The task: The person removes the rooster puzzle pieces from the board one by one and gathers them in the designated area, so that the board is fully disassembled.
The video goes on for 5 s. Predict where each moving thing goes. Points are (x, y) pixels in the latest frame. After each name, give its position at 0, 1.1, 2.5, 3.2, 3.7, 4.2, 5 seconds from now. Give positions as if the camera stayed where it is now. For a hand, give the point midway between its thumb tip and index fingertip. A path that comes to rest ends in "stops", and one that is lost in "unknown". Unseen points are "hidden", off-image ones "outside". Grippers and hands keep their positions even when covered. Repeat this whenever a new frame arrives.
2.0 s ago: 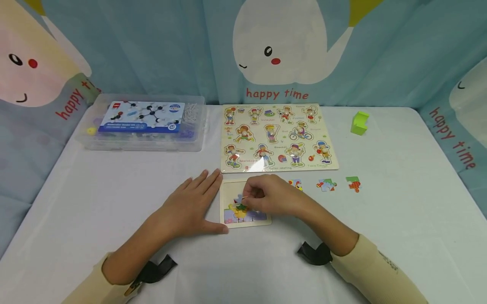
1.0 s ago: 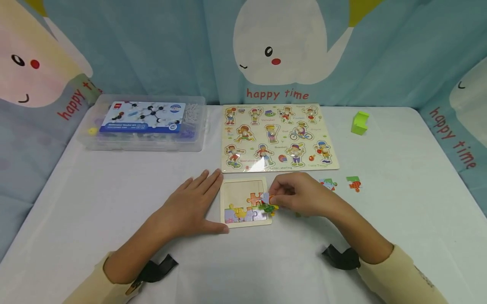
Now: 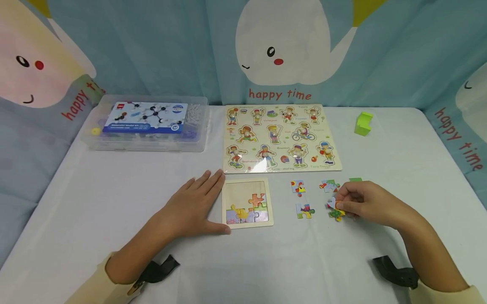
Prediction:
right hand: (334, 207) (335, 207) (306, 214) (334, 214) (334, 212) (333, 210) (257, 206)

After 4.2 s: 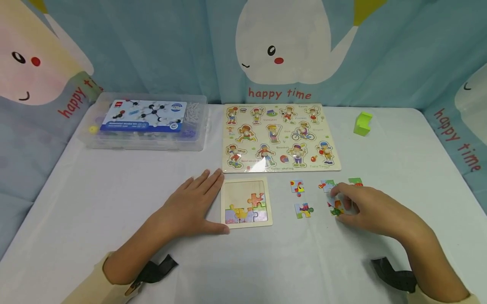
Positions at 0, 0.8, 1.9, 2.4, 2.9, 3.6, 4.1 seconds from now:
orange and green puzzle piece: (256, 200) (256, 200) (257, 205) (257, 204) (254, 205) (283, 201) (338, 204)
right hand: (332, 210) (256, 206) (256, 209) (253, 210) (253, 210) (281, 202) (337, 202)

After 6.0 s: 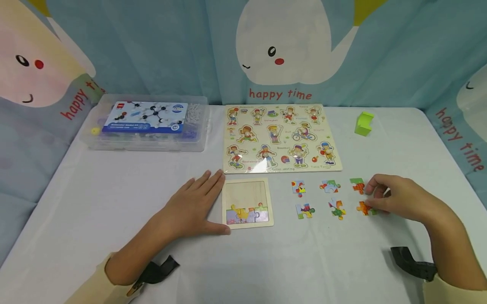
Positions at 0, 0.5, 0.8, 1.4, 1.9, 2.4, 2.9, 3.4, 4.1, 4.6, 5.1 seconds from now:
purple corner puzzle piece with pink flower: (233, 216) (233, 216) (233, 216) (233, 216) (233, 216) (233, 216) (234, 217) (234, 216) (271, 216) (306, 239) (308, 242)
right hand: (364, 201) (308, 202) (257, 211) (239, 212) (239, 212) (241, 215) (236, 220) (235, 218) (277, 215) (311, 236) (312, 239)

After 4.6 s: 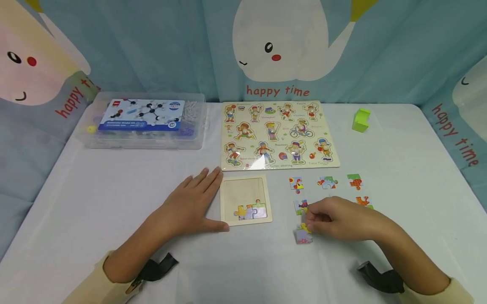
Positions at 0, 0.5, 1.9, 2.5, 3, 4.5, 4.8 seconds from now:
yellow and purple puzzle piece: (243, 212) (243, 212) (242, 213) (243, 213) (243, 213) (293, 220) (313, 225)
right hand: (309, 232) (310, 235) (245, 212) (245, 211) (245, 211) (298, 217) (320, 222)

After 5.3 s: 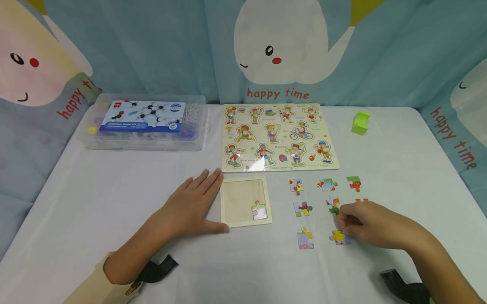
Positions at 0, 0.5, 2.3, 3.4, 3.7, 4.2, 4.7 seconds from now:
purple corner puzzle piece with green top: (259, 211) (259, 211) (259, 212) (282, 208) (300, 214) (343, 225) (374, 236)
right hand: (343, 233) (340, 229) (259, 210) (283, 204) (302, 209) (343, 220) (375, 230)

